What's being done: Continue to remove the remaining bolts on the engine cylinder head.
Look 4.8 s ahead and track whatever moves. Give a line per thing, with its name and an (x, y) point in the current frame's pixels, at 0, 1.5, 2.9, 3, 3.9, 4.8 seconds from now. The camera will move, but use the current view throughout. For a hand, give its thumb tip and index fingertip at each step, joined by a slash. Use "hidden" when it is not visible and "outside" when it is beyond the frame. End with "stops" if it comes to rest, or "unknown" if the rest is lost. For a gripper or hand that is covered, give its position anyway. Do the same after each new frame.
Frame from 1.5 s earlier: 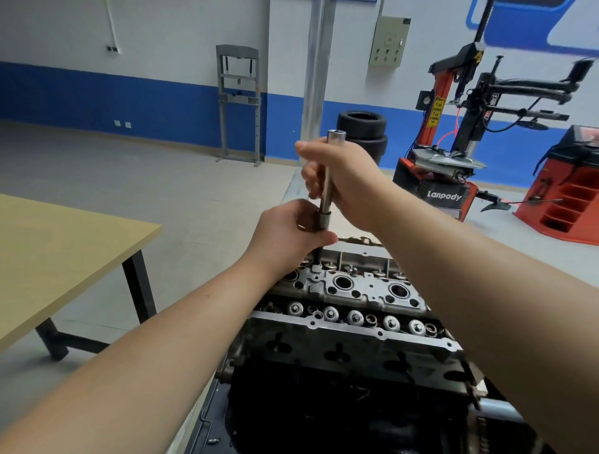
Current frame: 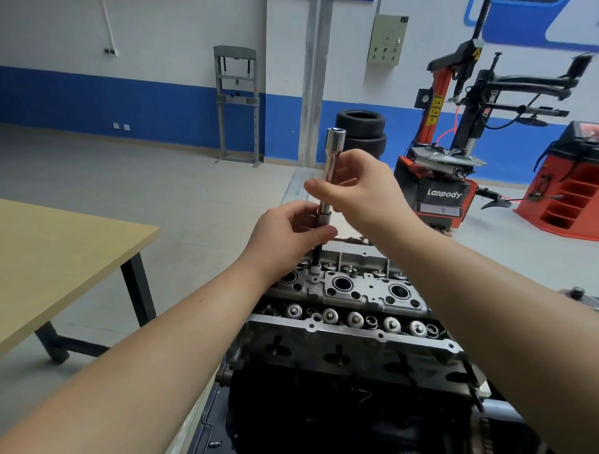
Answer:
chrome extension bar with black bit socket: (327, 195) (330, 196) (358, 167) (363, 173) (360, 179) (284, 207)
long dark cylinder head bolt: (315, 271) (315, 272) hidden hidden (236, 197) (241, 242)
left hand: (335, 230)/(329, 214) (337, 227)/(328, 217) (324, 257)/(328, 257) (324, 255)/(324, 261) (232, 142)/(241, 140) (257, 234)/(263, 247)
right hand: (306, 183)/(323, 176) (312, 197)/(321, 189) (353, 164)/(342, 182) (360, 170)/(348, 185) (350, 174)/(346, 180) (278, 206)/(275, 203)

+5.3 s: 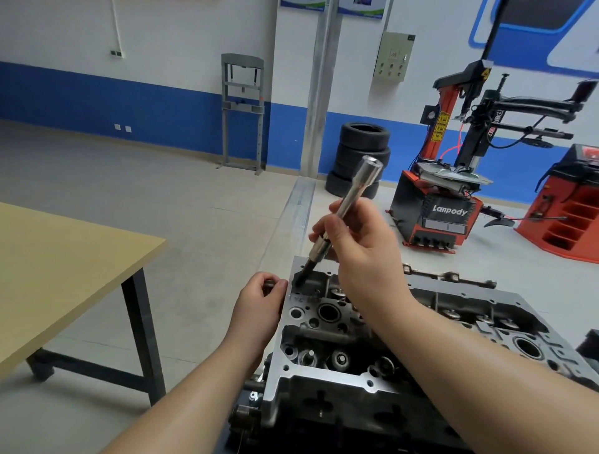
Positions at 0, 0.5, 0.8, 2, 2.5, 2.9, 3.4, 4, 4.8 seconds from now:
chrome extension bar with black bit socket: (338, 220) (323, 221) (279, 224) (314, 226) (320, 229) (320, 229) (320, 229) (310, 226) (315, 220)
long dark cylinder head bolt: (269, 286) (267, 287) (257, 271) (297, 177) (542, 253) (533, 340) (511, 328) hidden hidden
ratchet wrench with red and black handle: outside outside outside outside outside outside outside (547, 197) (476, 140)
left hand: (281, 278)/(284, 283) (281, 281)/(282, 283) (271, 271)/(273, 270) (316, 167)/(321, 171) (542, 235)/(529, 234) (537, 335)/(521, 337) (524, 318)/(513, 304) (323, 165)/(330, 164) (327, 165)/(339, 153)
right hand: (330, 217)/(329, 214) (316, 229)/(313, 220) (280, 237)/(268, 227) (332, 242)/(328, 215) outside outside outside (364, 119)/(389, 187) (329, 120)/(383, 161)

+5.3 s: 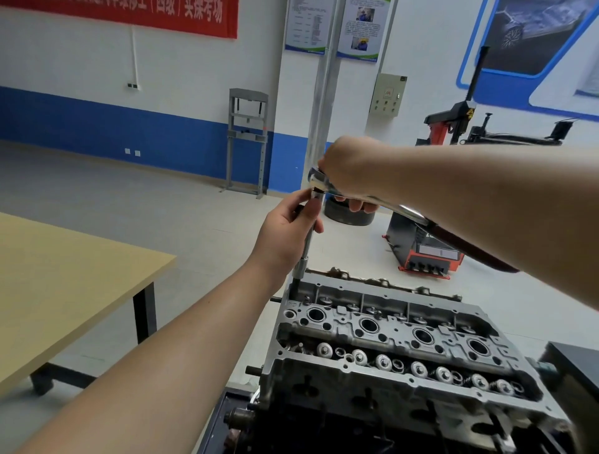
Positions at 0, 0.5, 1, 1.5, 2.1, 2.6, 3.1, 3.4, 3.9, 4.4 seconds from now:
ratchet wrench with red and black handle: (402, 212) (398, 210) (396, 209) (399, 204) (396, 204) (401, 202) (380, 193) (357, 193) (414, 210) (357, 176)
left hand: (317, 194)/(323, 190) (308, 195)/(316, 195) (310, 193)/(320, 198) (312, 211)/(316, 230) (309, 212)/(313, 230) (309, 214)/(312, 231) (312, 217)/(309, 230) (309, 212)/(312, 229) (312, 215)/(315, 215) (309, 225)/(314, 220)
right hand: (323, 176)/(342, 196) (313, 167)/(312, 190) (313, 172)/(323, 203) (287, 171)/(322, 182) (299, 163)/(326, 186) (303, 165)/(326, 186) (298, 172)/(317, 180) (305, 173)/(308, 178) (316, 194)/(328, 194) (326, 199)/(293, 194)

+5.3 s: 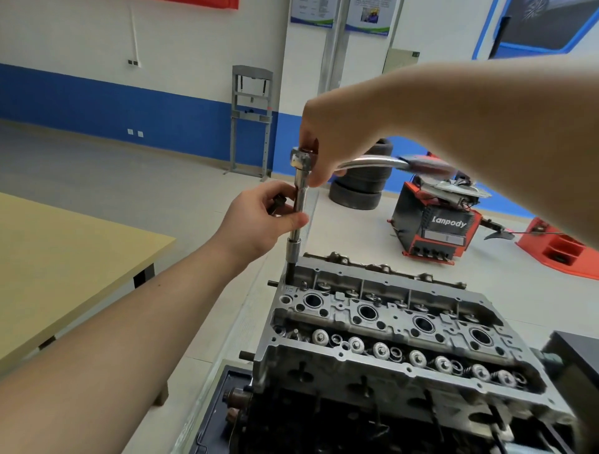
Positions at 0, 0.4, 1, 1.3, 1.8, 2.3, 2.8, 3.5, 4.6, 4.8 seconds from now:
long dark cylinder head bolt: (277, 203) (295, 213) (286, 209) (284, 203) (296, 203) (284, 198) (292, 206) (292, 207) (422, 310) (424, 314)
ratchet wrench with red and black handle: (384, 163) (376, 164) (388, 166) (396, 171) (390, 176) (394, 176) (409, 190) (437, 142) outside outside
left hand: (308, 217)/(303, 201) (307, 220)/(318, 200) (308, 220)/(312, 199) (313, 212)/(308, 193) (317, 209)/(316, 202) (316, 212)/(313, 202) (322, 215)/(316, 205) (320, 209)/(314, 200) (434, 302)/(433, 304) (426, 306)/(431, 305)
right hand: (305, 185)/(320, 171) (329, 189)/(313, 172) (309, 188)/(306, 176) (300, 177)/(322, 176) (301, 169)/(306, 162) (302, 157)/(323, 154) (323, 142)/(336, 179) (371, 61)/(366, 100) outside/(580, 333) outside/(580, 336)

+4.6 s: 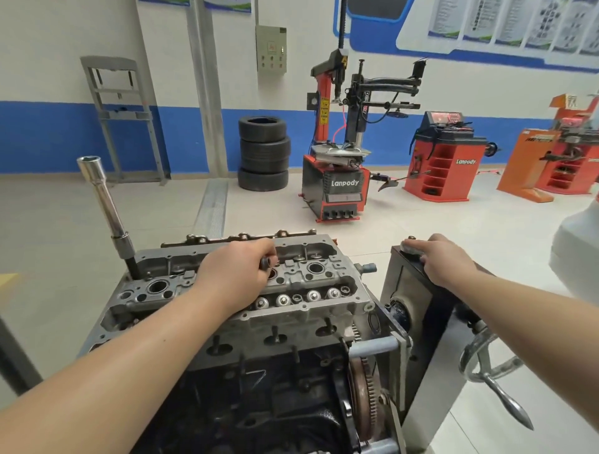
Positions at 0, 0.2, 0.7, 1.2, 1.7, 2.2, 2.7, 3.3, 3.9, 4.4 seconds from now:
long dark cylinder head bolt: (265, 262) (269, 265) (218, 276) (207, 273) (206, 272) (13, 216) (91, 212) (82, 225) (90, 231) (82, 232)
ratchet wrench with red and black handle: (463, 279) (462, 278) (443, 263) (443, 263) (443, 263) (443, 263) hidden hidden hidden hidden
left hand: (273, 252)/(274, 254) (269, 258)/(273, 256) (215, 270)/(219, 264) (212, 267)/(215, 266) (214, 264)/(216, 265) (27, 183)/(46, 187) (110, 194)/(120, 192) (121, 207)/(109, 201) (123, 212)/(119, 211) (117, 210)/(109, 208)
right hand: (427, 257)/(403, 242) (423, 259)/(403, 244) (246, 268)/(246, 257) (238, 291)/(238, 268) (239, 293)/(239, 268) (168, 242)/(181, 245) (108, 230)/(117, 244) (114, 235)/(120, 247) (117, 246)/(128, 242) (113, 249)/(129, 244)

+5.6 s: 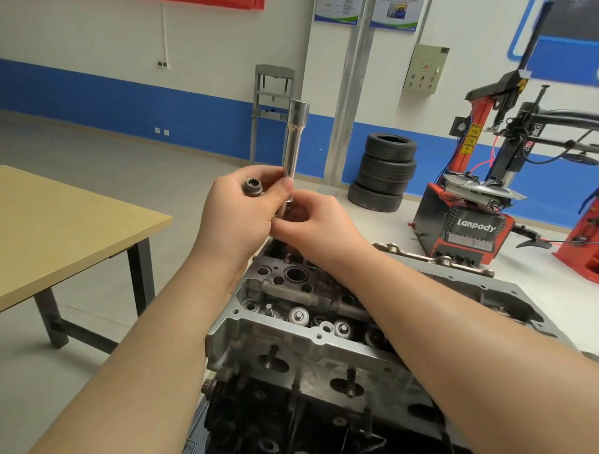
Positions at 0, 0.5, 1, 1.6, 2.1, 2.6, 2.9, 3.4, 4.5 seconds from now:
left hand: (288, 176)/(287, 168) (292, 175)/(281, 170) (290, 175)/(283, 171) (286, 173)/(287, 168) (281, 173)/(283, 167) (288, 180)/(278, 160) (281, 169)/(280, 164) (280, 172)/(276, 157) (289, 179)/(286, 171)
right hand: (264, 218)/(273, 221) (256, 229)/(281, 228) (259, 227)/(282, 232) (266, 229)/(270, 230) (269, 231)/(267, 225) (265, 233)/(269, 211) (268, 227)/(272, 219) (270, 225)/(272, 194) (265, 226)/(275, 216)

